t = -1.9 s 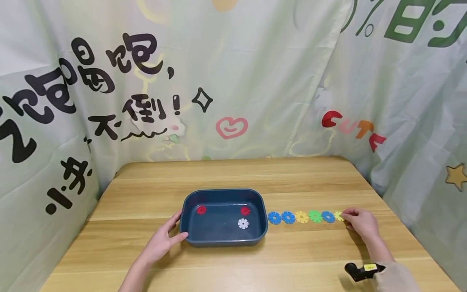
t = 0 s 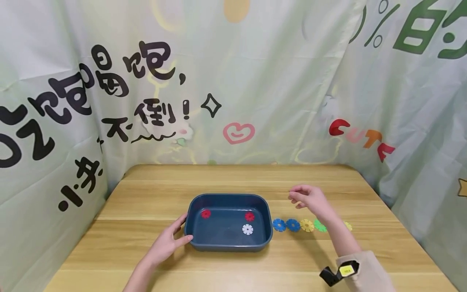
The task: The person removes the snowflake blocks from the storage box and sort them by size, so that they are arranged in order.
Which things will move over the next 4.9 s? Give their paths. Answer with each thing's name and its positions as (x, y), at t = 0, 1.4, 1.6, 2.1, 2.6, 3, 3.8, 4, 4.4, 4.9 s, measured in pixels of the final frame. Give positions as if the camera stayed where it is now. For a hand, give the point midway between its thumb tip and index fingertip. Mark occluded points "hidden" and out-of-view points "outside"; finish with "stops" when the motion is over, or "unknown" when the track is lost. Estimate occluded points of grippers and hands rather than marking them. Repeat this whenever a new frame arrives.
red snowflake block: (206, 214) (206, 214) (206, 214) (206, 214) (206, 214) (206, 216) (208, 219) (211, 217) (216, 211) (225, 202)
right hand: (294, 193) (218, 203) (215, 205) (210, 211) (208, 214) (209, 219) (212, 220) (214, 217) (220, 211) (229, 201)

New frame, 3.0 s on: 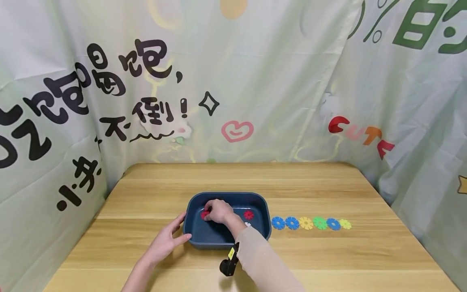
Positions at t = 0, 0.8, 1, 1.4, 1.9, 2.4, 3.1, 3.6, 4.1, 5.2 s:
red snowflake block: (205, 215) (207, 218) (210, 216) (215, 210) (224, 201) (236, 197) (267, 197) (297, 200) (332, 211) (363, 220)
right hand: (208, 217) (211, 218) (213, 216) (218, 210) (227, 200) (240, 196) (272, 197) (302, 201) (339, 210) (370, 221)

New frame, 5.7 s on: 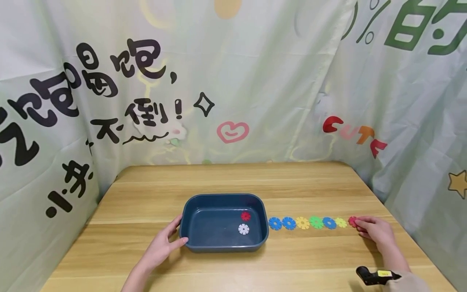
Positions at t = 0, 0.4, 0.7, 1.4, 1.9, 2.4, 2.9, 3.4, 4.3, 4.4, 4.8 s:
right hand: (360, 223) (362, 223) (362, 223) (361, 224) (362, 221) (346, 199) (315, 185) (287, 187) (246, 203) (244, 205) (243, 218)

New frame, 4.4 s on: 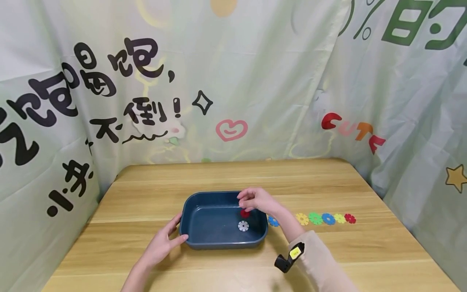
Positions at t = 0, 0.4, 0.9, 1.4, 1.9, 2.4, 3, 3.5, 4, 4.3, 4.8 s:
white snowflake block: (243, 225) (243, 225) (246, 227) (244, 227) (240, 226) (235, 222) (235, 215) (247, 208) (274, 201) (285, 203) (306, 208)
right hand: (243, 203) (242, 215) (247, 227) (248, 229) (243, 229) (238, 223) (239, 215) (251, 207) (279, 202) (289, 203) (312, 208)

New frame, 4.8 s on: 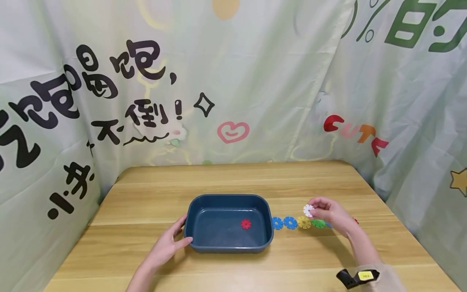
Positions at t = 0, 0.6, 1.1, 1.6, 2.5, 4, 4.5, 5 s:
white snowflake block: (309, 211) (330, 216) (350, 214) (366, 217) (365, 221) stops
right hand: (314, 211) (337, 216) (359, 215) (372, 217) (375, 222) (378, 218) (366, 203) (340, 197)

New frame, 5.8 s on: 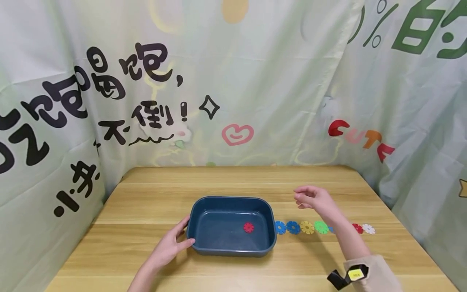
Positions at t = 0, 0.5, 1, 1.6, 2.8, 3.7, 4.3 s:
red snowflake block: (249, 228) (249, 228) (249, 228) (248, 226) (238, 220) (275, 193) (332, 200)
right hand: (300, 195) (267, 201) (247, 216) (250, 229) (239, 221) (278, 192) (336, 199)

